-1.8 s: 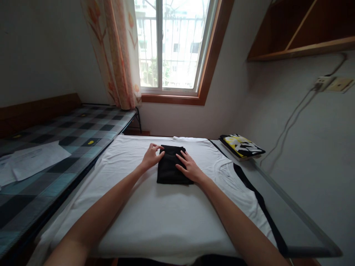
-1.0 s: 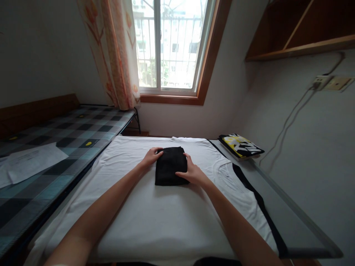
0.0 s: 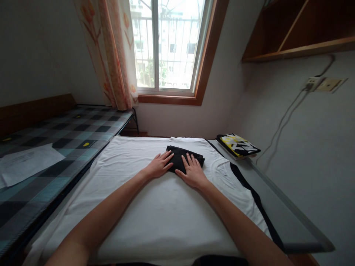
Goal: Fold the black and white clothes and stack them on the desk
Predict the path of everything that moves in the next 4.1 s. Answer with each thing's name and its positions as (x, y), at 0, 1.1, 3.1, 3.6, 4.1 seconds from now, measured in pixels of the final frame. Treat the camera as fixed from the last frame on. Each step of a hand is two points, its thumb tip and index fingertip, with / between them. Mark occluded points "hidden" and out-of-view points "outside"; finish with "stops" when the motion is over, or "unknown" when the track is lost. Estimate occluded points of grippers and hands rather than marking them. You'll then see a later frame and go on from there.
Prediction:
small folded black garment: (184, 160) (183, 160) (240, 142) hidden hidden
left hand: (172, 165)/(174, 155) (178, 167)/(179, 165) (180, 170)/(179, 173) (180, 170)/(183, 166) (181, 170)/(183, 167)
right hand: (176, 170)/(182, 156) (199, 152)/(198, 153) (250, 146)/(257, 151) unknown

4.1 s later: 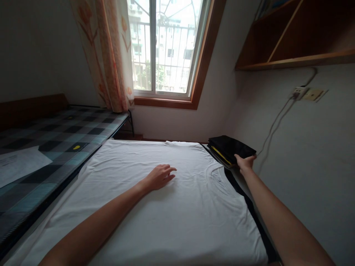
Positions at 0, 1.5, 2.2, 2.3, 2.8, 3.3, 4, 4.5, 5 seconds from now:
white T-shirt: (158, 195) (160, 197) (159, 188) (159, 186) (159, 178) stops
black T-shirt: (246, 197) (246, 197) (238, 188) (237, 186) (156, 224) stops
left hand: (175, 176)/(177, 172) (136, 186)/(132, 171) unknown

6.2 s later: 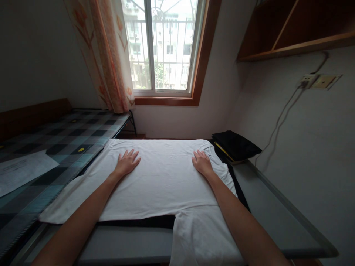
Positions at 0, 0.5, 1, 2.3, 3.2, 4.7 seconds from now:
white T-shirt: (161, 179) (161, 179) (161, 179) (166, 175) (169, 168) (165, 168)
black T-shirt: (161, 221) (161, 221) (161, 221) (163, 217) (166, 199) (163, 197)

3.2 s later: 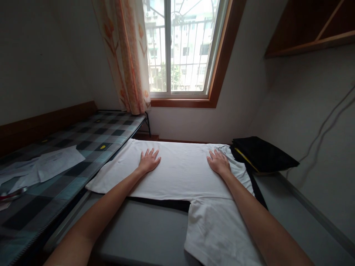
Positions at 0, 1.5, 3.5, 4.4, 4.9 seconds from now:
white T-shirt: (183, 173) (179, 172) (178, 173) (178, 172) (180, 164)
black T-shirt: (179, 205) (176, 202) (176, 202) (177, 201) (176, 183)
right hand: (208, 157)/(210, 151) (210, 159)/(212, 154) (208, 166)/(212, 158) (226, 181)/(227, 172) (217, 166)/(220, 160)

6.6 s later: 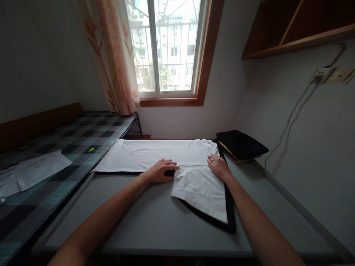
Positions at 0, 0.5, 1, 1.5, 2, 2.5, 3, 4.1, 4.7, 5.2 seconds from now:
white T-shirt: (171, 157) (170, 157) (170, 156) (164, 155) (164, 154) (164, 155) (163, 155) (163, 155) (164, 155) (166, 154)
left hand: (173, 178)/(179, 168) (184, 180)/(193, 181) (187, 182)/(191, 182) (178, 155)/(174, 145) (176, 161)/(176, 157) (173, 156)/(174, 152) (167, 155)/(168, 154) (178, 166)/(176, 165) (186, 171)/(187, 161) (151, 169)/(155, 163)
right hand: (208, 160)/(206, 157) (207, 161)/(206, 157) (207, 161)/(206, 157) (216, 152)/(214, 152) (213, 158)/(212, 154) (213, 158)/(211, 155) (213, 158)/(208, 155) (215, 154)/(212, 154) (193, 165)/(192, 157) (206, 163)/(202, 159)

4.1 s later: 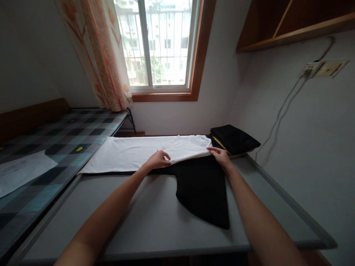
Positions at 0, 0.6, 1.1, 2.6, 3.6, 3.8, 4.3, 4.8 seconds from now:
white T-shirt: (156, 152) (157, 153) (159, 151) (155, 153) (156, 162) (156, 166) (153, 167) (152, 167)
black T-shirt: (200, 183) (200, 183) (200, 183) (201, 185) (210, 206) (212, 211) (207, 211) (207, 211)
left hand: (172, 163)/(170, 162) (180, 168)/(181, 158) (144, 168)/(148, 161) (105, 174)/(112, 173) (95, 191)/(97, 194) (93, 200)/(95, 202) (159, 164)/(156, 163) (161, 169)/(162, 164)
right hand: (209, 150)/(206, 149) (187, 162)/(186, 153) (200, 158)/(196, 155) (210, 158)/(211, 153) (226, 178)/(230, 181) (229, 183)/(234, 185) (193, 157)/(195, 157) (191, 154)/(191, 154)

